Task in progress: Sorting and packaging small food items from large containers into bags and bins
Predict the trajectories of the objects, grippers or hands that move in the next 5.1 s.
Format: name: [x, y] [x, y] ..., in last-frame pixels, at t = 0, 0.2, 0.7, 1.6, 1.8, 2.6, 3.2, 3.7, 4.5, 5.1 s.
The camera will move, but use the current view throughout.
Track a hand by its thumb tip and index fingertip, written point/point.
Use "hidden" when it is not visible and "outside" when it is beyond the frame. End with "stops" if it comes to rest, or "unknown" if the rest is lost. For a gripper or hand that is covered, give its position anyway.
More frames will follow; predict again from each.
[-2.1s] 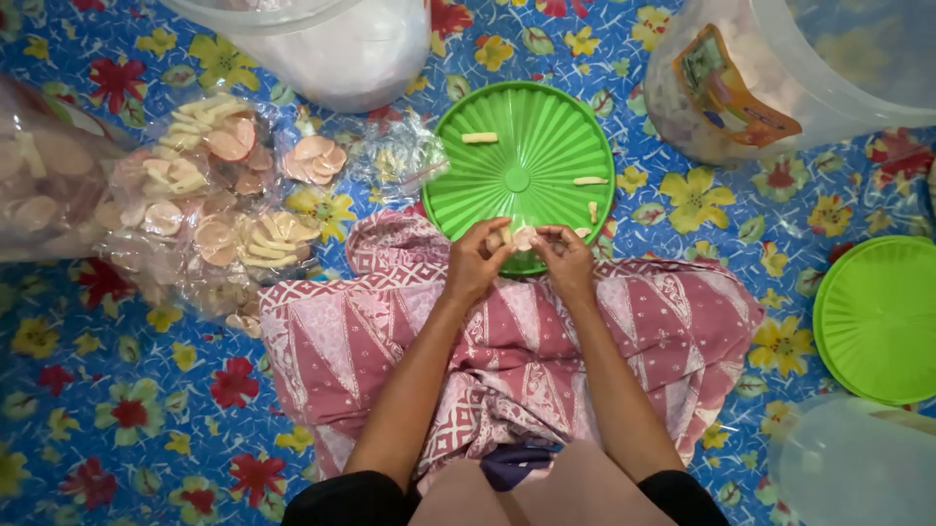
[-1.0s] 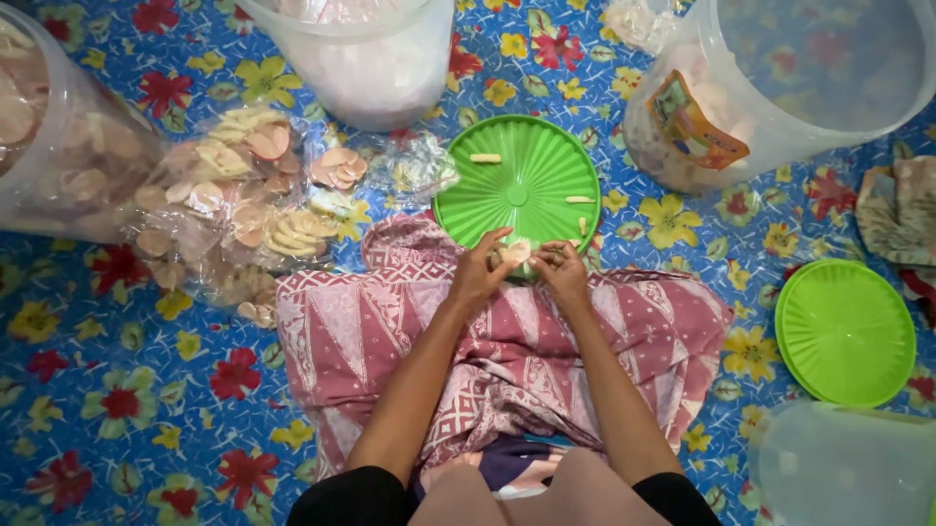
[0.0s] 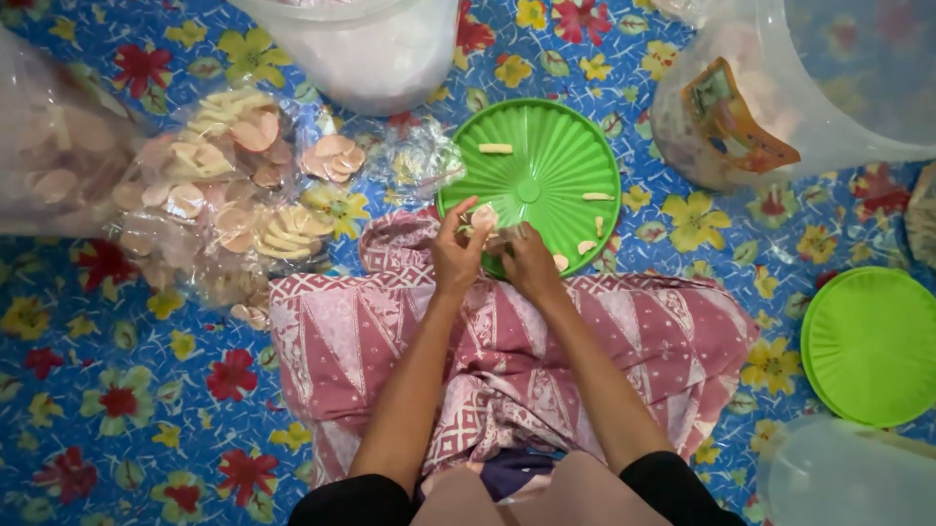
small clear bag of crackers: [481, 221] [488, 223] [509, 240] [513, 254] [516, 257] [512, 252] [503, 240] [501, 239] [514, 253] [517, 254]
round pink cracker: [509, 246] [517, 249] [544, 246] hidden hidden hidden [557, 261] [557, 261] hidden hidden
yellow stick cracker: [597, 196] [597, 196] [597, 196] [597, 196] [597, 196] [597, 196] [588, 195] [577, 212] hidden hidden
left hand: [492, 224]/[474, 194] [497, 226]/[481, 197] [516, 245]/[511, 217] [523, 273]/[516, 238] [526, 281]/[520, 244] [521, 269]/[513, 228] [519, 251]/[514, 217] [517, 250]/[512, 217] [522, 268]/[520, 233] [526, 274]/[523, 237]
right hand: [501, 255]/[496, 234] [516, 253]/[525, 246] [547, 245]/[555, 240] [536, 273]/[540, 265] [536, 268]/[542, 260] [542, 262]/[544, 258] [597, 214]/[589, 194] [579, 220]/[577, 214] [542, 267]/[545, 257] [539, 267]/[547, 258]

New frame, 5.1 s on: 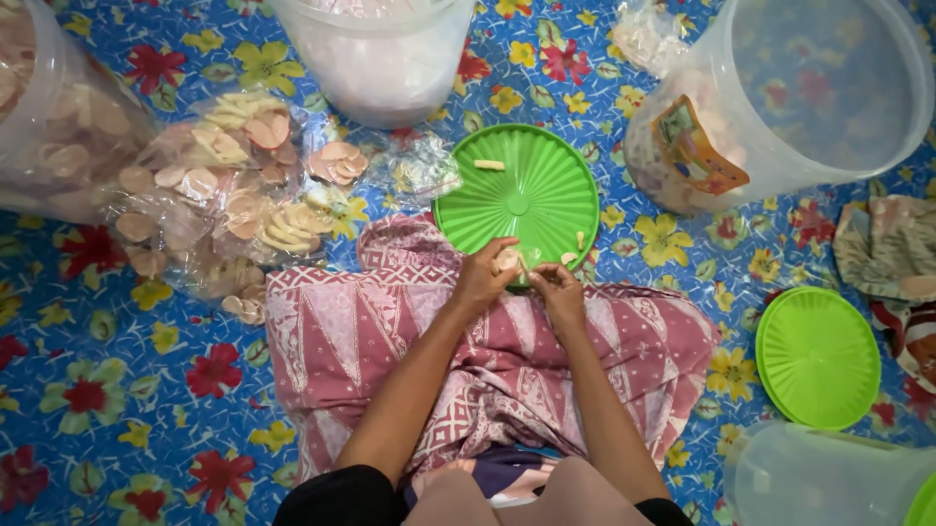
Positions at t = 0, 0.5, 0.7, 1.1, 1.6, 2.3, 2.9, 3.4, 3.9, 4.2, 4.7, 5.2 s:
small clear bag of crackers: [509, 262] [510, 257] [512, 254] [512, 260] [509, 265] [517, 281] [500, 265] [269, 163] [318, 179] stops
clear cracker tub with orange label: [768, 102] [768, 102] [768, 102] [768, 102] [768, 102] [768, 102] [768, 102] [768, 102] [768, 102] [768, 102] [768, 102] [802, 103]
left hand: [521, 276]/[519, 241] [522, 269]/[515, 228] [521, 265]/[513, 223] [520, 257]/[517, 234] [513, 248]/[515, 243] [524, 275]/[520, 272] [509, 260]/[508, 262] [286, 173]/[262, 152] [441, 210]/[440, 183] [418, 196]/[425, 185] [421, 198]/[427, 173] [484, 189]/[486, 166]
right hand: [530, 273]/[537, 266] [526, 272]/[540, 261] [534, 267]/[544, 261] [540, 263]/[546, 264] [529, 269]/[546, 255] [522, 279]/[527, 277] [541, 276]/[538, 289] [544, 270]/[537, 284] [544, 269]/[536, 278] [546, 267]/[539, 273] [833, 184]/[764, 209] [779, 181]/[760, 160]

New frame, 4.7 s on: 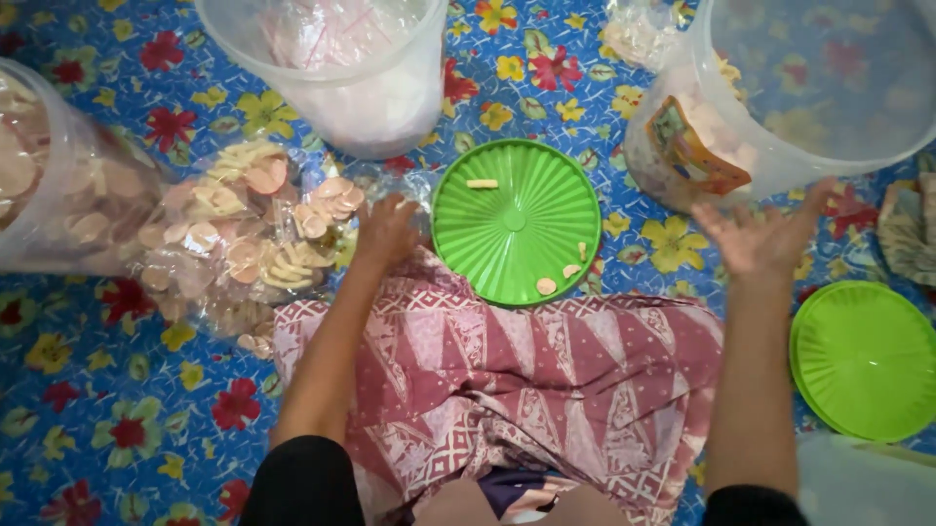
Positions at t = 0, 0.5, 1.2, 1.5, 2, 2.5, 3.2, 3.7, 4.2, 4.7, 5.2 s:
clear cracker tub with orange label: [768, 99] [789, 100] [628, 147] [614, 136] [621, 131] [621, 131] [630, 134] [625, 132] stops
heap of pink and yellow crackers: hidden [724, 107] [613, 157] [602, 163] [592, 170] [581, 173] [568, 187] [556, 201] [553, 202] [546, 205] [542, 209]
left hand: [413, 229]/[417, 204] [467, 218]/[467, 195] [503, 214]/[500, 188] [572, 155]/[556, 92] [617, 176]/[603, 121] [575, 210]/[570, 168] [653, 156]/[637, 109] [608, 186]/[606, 145] [556, 206]/[547, 182] [616, 217]/[608, 154] [573, 226]/[571, 184]
right hand: [832, 187]/[772, 210] [776, 185]/[758, 161] [607, 269]/[635, 245] [605, 260]/[627, 238] [593, 256]/[617, 231] [589, 255]/[627, 234] [594, 254]/[610, 239] [586, 253]/[629, 240] [590, 247]/[615, 233] [588, 242]/[607, 228] [593, 234]/[617, 225]

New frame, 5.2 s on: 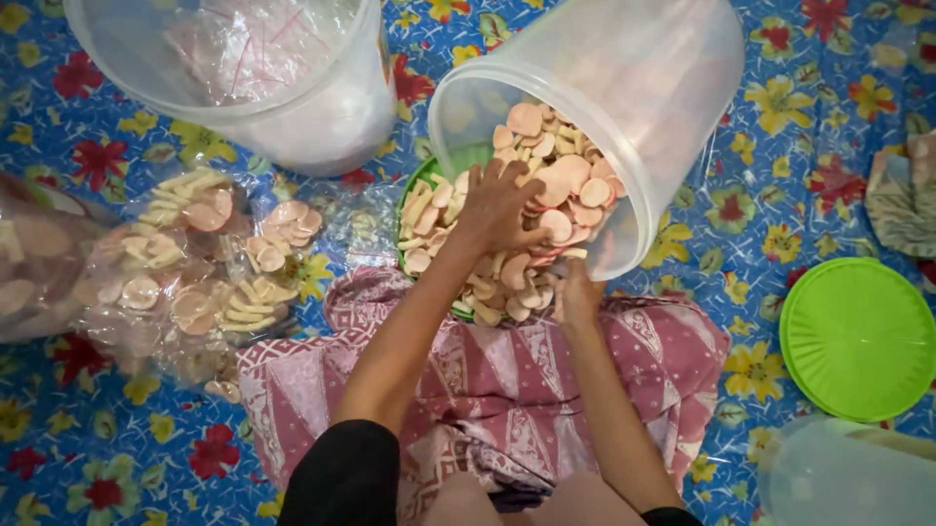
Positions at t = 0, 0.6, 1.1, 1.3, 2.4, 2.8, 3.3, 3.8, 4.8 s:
clear cracker tub with orange label: [588, 124] [567, 125] [581, 126] [599, 119] [737, 118] [721, 113] [741, 121] [734, 164] [734, 164]
empty clear tub with brown label: [851, 475] [851, 475] [851, 475] [851, 475] [851, 475] [851, 475] [851, 475] [851, 475] [816, 457]
heap of pink and yellow crackers: [512, 219] [507, 222] [512, 220] [504, 232] [477, 243] [504, 237] stops
left hand: [546, 237]/[540, 191] [516, 249]/[507, 221] [481, 270]/[478, 246] [473, 274]/[467, 253] [412, 241]/[391, 216] [483, 227]/[455, 196] [448, 229]/[436, 204] [428, 250]/[425, 234] [527, 320]/[537, 317]
right hand: [567, 245]/[593, 231] [573, 251]/[595, 237] [598, 250]/[617, 236] [607, 247]/[635, 229] [760, 169]/[728, 154] [775, 151]/[739, 156] [805, 151]/[752, 168] [917, 498]/outside [833, 487]/[874, 472]

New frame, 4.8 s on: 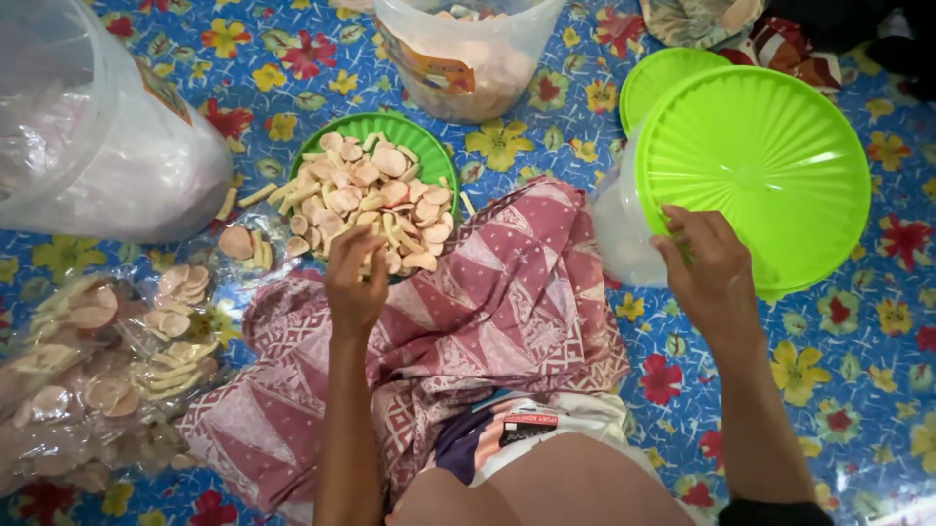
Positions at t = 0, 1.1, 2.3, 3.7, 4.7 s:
large lime green ribbed lid: [755, 178] [736, 179] [699, 198] [583, 162] [462, 219]
empty clear tub with small white sticker: [687, 212] [665, 209] [646, 216] [677, 160] [577, 180]
empty clear tub with brown label: [636, 226] [618, 224] [610, 234] [716, 188] [599, 174]
left hand: [380, 247]/[384, 239] [587, 240]/[601, 216] [507, 243]/[513, 233] [626, 261]/[603, 239] [525, 315]/[498, 289]
right hand: [653, 240]/[664, 209] [657, 243]/[656, 222] [563, 318]/[560, 303] [661, 219]/[675, 217] [541, 293]/[552, 285]

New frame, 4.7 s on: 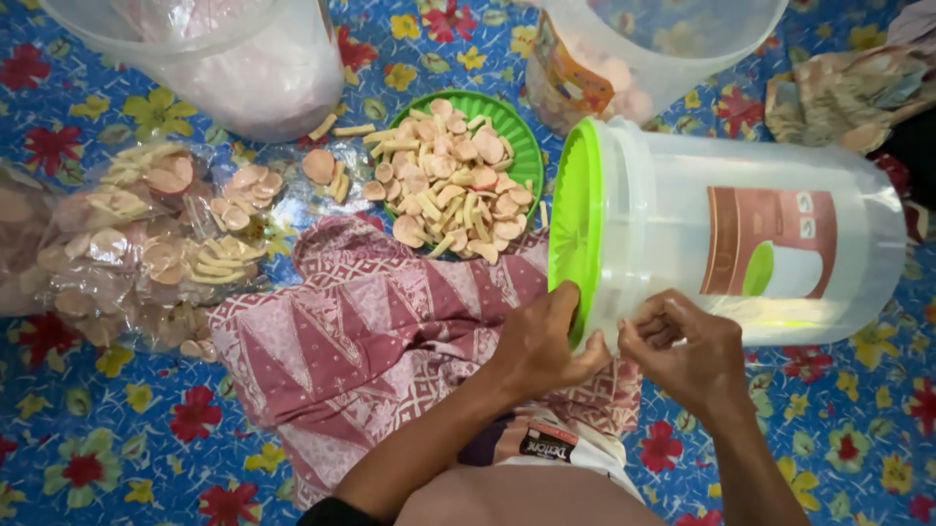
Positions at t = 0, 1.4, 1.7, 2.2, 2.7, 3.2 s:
large lime green ribbed lid: [575, 231] [504, 250] [535, 253] [551, 236] [317, 292] [351, 292]
empty clear tub with small white sticker: [702, 237] [568, 317] [587, 325] [607, 322] [624, 319] [607, 313]
empty clear tub with brown label: [760, 241] [805, 305] [816, 313] stops
left hand: [600, 342]/[581, 308] [494, 392]/[476, 380] [518, 380]/[498, 386] [508, 351]/[499, 358] [362, 352]/[351, 340] [424, 302]/[432, 278]
right hand: [625, 328]/[639, 324] [876, 408]/[863, 414] [849, 422]/[838, 409] [668, 347]/[656, 282] [742, 384]/[788, 305] [726, 366]/[788, 297]

